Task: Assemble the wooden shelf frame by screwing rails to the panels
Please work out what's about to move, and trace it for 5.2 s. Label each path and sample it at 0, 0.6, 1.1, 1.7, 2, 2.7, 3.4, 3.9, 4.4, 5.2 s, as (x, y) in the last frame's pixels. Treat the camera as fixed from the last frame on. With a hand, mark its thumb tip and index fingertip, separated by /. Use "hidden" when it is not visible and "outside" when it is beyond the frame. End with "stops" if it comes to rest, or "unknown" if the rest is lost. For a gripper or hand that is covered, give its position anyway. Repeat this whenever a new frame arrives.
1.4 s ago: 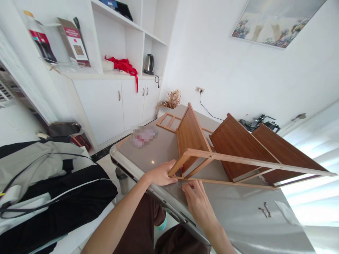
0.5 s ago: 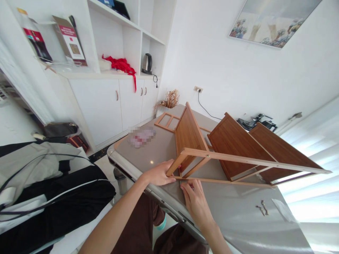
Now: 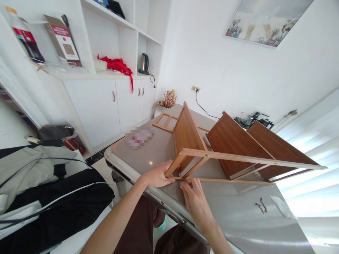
small metal hex key: (181, 186) (183, 187) (187, 189) (195, 191) (194, 193) (194, 190) hidden hidden hidden (185, 187)
right hand: (185, 188)/(180, 190) (186, 188)/(182, 188) (188, 190)/(184, 188) (192, 187)/(189, 187) (189, 189)/(186, 188) (191, 188)/(187, 187) (186, 188)/(182, 189) (184, 187)/(181, 189) (183, 186)/(180, 188) (186, 186)/(183, 188)

